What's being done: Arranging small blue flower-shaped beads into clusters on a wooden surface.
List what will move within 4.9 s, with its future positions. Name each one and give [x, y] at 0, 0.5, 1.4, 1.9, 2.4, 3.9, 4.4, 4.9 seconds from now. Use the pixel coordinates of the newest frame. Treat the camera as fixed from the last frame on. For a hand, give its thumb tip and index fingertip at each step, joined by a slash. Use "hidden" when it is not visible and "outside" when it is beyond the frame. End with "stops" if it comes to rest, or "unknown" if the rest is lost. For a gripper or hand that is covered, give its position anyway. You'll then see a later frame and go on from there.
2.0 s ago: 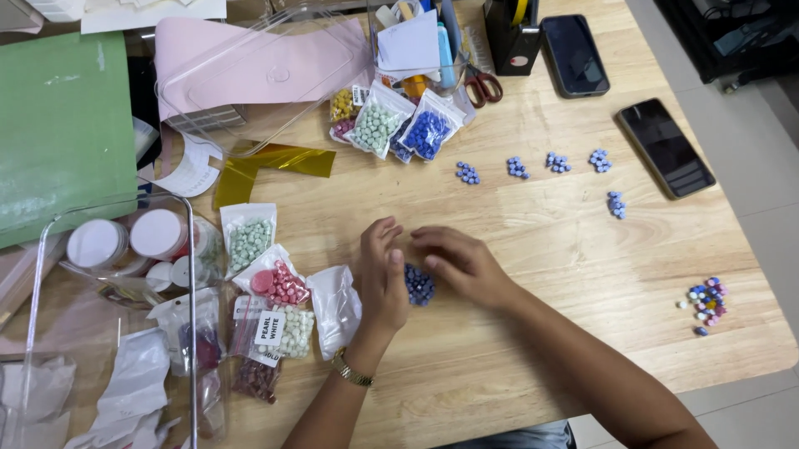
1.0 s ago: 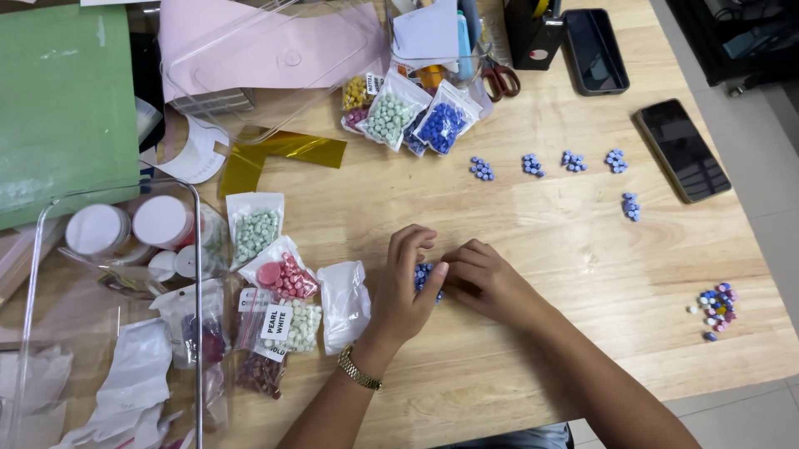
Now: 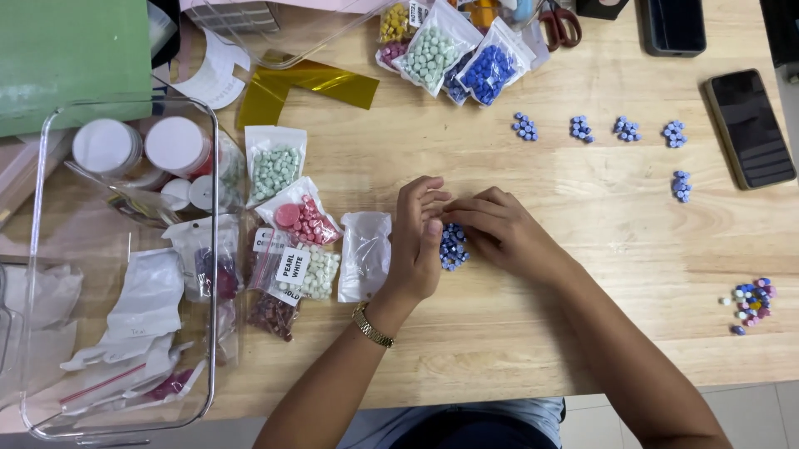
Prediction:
right hand: [462, 225]/[447, 218] [463, 230]/[457, 221] [477, 230]/[475, 224] [471, 221]/[462, 214] [463, 241]/[462, 227] [467, 232]/[463, 221] stops

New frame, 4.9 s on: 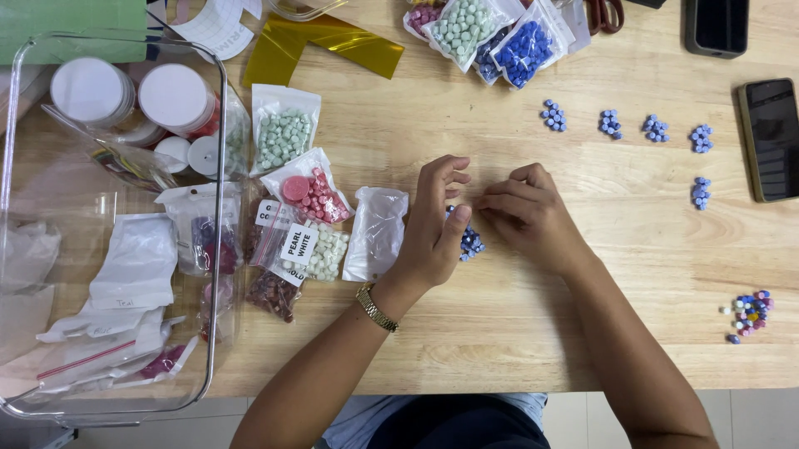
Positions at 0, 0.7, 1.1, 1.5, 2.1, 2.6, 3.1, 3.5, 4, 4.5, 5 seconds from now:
small cluster of blue beads: hidden hidden hidden hidden [544, 202] [599, 193] [674, 180] [679, 182] [685, 188] stops
left hand: [464, 205]/[468, 161] [466, 205]/[468, 162] [468, 206]/[470, 163] [467, 206]/[470, 163] [468, 206]/[471, 162] [467, 207]/[468, 165] [473, 203]/[474, 165] [474, 205]/[477, 167] [435, 195]/[444, 156] [437, 192]/[445, 155] [474, 212]/[480, 176]
right hand: [485, 211]/[482, 206] [484, 247]/[480, 236] [485, 248]/[484, 234] [484, 242]/[483, 234] [522, 207]/[529, 186] [574, 181]/[580, 178] [653, 161]/[655, 171] [653, 161]/[661, 162] [448, 274]/[466, 202] [433, 240]/[425, 223] [443, 236]/[437, 222]

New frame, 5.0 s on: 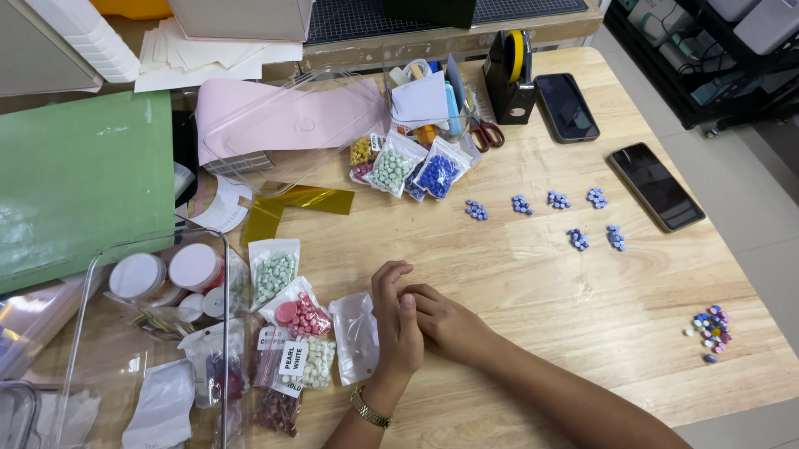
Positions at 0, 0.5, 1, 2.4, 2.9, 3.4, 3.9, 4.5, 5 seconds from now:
large pile of blue beads: hidden hidden hidden hidden [427, 324] [446, 331] [438, 326] [430, 321] [430, 321]
left hand: [403, 296]/[410, 269] [403, 295]/[410, 270] [402, 295]/[411, 270] [404, 294]/[414, 273] [406, 295]/[414, 274] [478, 335]/[458, 297] [454, 319]/[453, 312] [411, 300]/[417, 281] [397, 303]/[409, 277]
right hand: [403, 323]/[394, 313] [401, 324]/[395, 316] [403, 324]/[397, 318] [403, 323]/[398, 316] [416, 303]/[409, 298] [487, 268]/[467, 269] [484, 275]/[466, 278] [471, 324]/[468, 309] [450, 326]/[436, 303]

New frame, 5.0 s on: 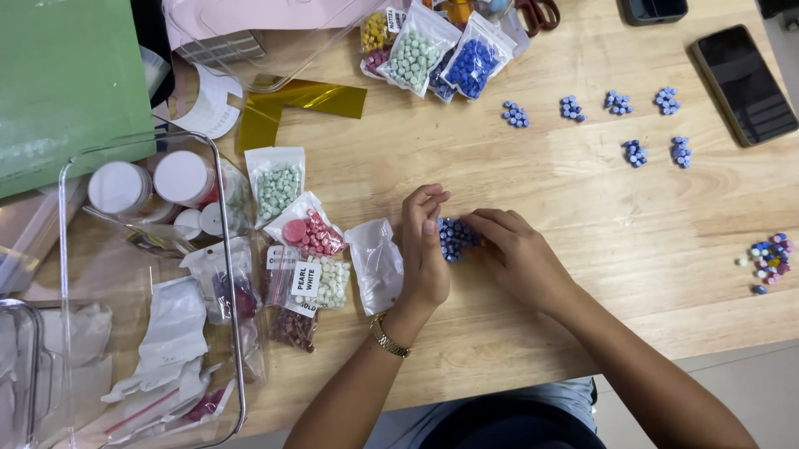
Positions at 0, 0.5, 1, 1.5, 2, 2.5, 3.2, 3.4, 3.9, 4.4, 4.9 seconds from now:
left hand: [426, 220]/[438, 190] [455, 225]/[454, 188] [466, 237]/[476, 199] [463, 237]/[493, 211] [468, 238]/[495, 217] [473, 235]/[494, 218] [479, 235]/[493, 221] [480, 233]/[492, 221] stops
right hand: [480, 244]/[466, 220] [470, 236]/[458, 223] [477, 228]/[470, 219] [501, 217]/[497, 207] [520, 204]/[518, 200] [517, 201]/[515, 195] [518, 202]/[513, 197] [517, 202]/[513, 197] [518, 202]/[512, 197] [518, 202]/[512, 197] [514, 210]/[506, 205]

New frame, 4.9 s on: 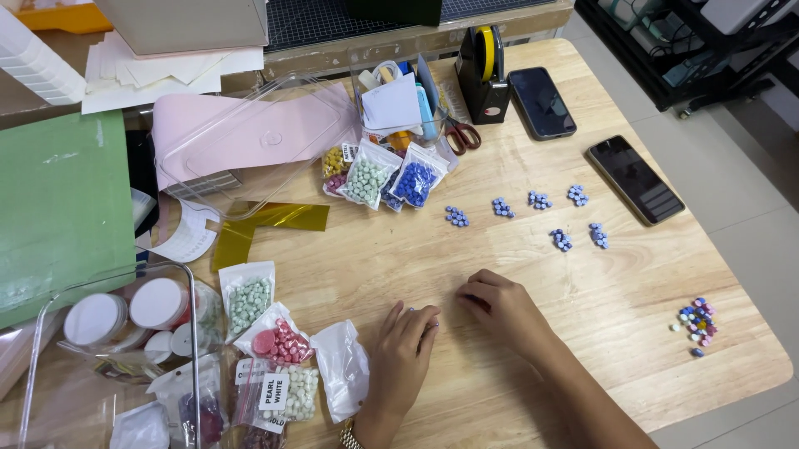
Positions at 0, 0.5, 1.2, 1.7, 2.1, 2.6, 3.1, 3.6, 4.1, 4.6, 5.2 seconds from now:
left hand: [434, 325]/[438, 313] [435, 324]/[439, 313] [426, 323]/[422, 301] [386, 321]/[398, 291] [404, 319]/[412, 296] [412, 318]/[420, 302] [413, 318]/[422, 302] [412, 318]/[420, 302] [411, 318]/[419, 303] [397, 317]/[407, 297] [402, 318]/[411, 297]
right hand: [467, 300]/[458, 296] [469, 300]/[458, 295] [500, 291]/[496, 276] [468, 301]/[465, 293] [460, 296]/[457, 294] [473, 284]/[469, 284] [479, 291]/[471, 289] [487, 285]/[480, 284] [484, 285]/[478, 281] [471, 298]/[466, 283] [428, 328]/[425, 329]

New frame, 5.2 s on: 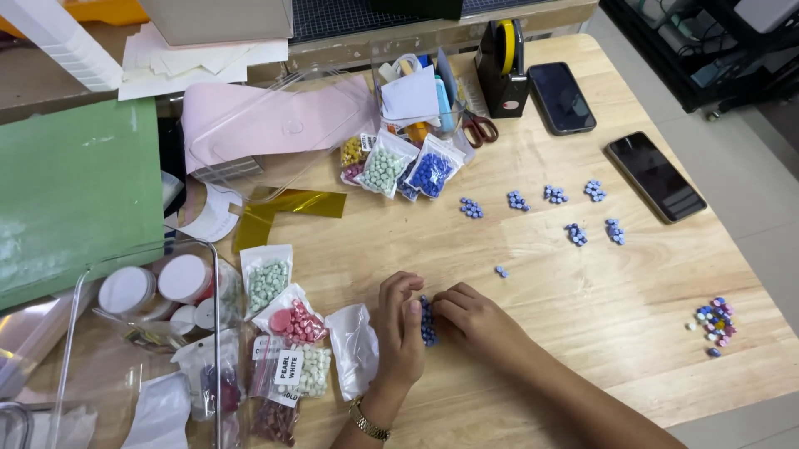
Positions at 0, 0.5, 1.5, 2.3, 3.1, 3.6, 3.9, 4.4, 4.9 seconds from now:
left hand: [412, 299]/[422, 281] [415, 300]/[424, 283] [415, 296]/[422, 283] [518, 408]/[539, 397] [477, 420]/[474, 348] [447, 344]/[403, 271] [439, 335]/[396, 272] [435, 332]/[401, 272] [434, 330]/[399, 274]
right hand: [437, 314]/[435, 314] [469, 297]/[454, 296] [461, 299]/[454, 301] [463, 305]/[456, 299] [564, 291]/[560, 289] [479, 297]/[476, 294] [432, 304]/[422, 302] [423, 303]/[417, 302] [457, 291]/[451, 287]

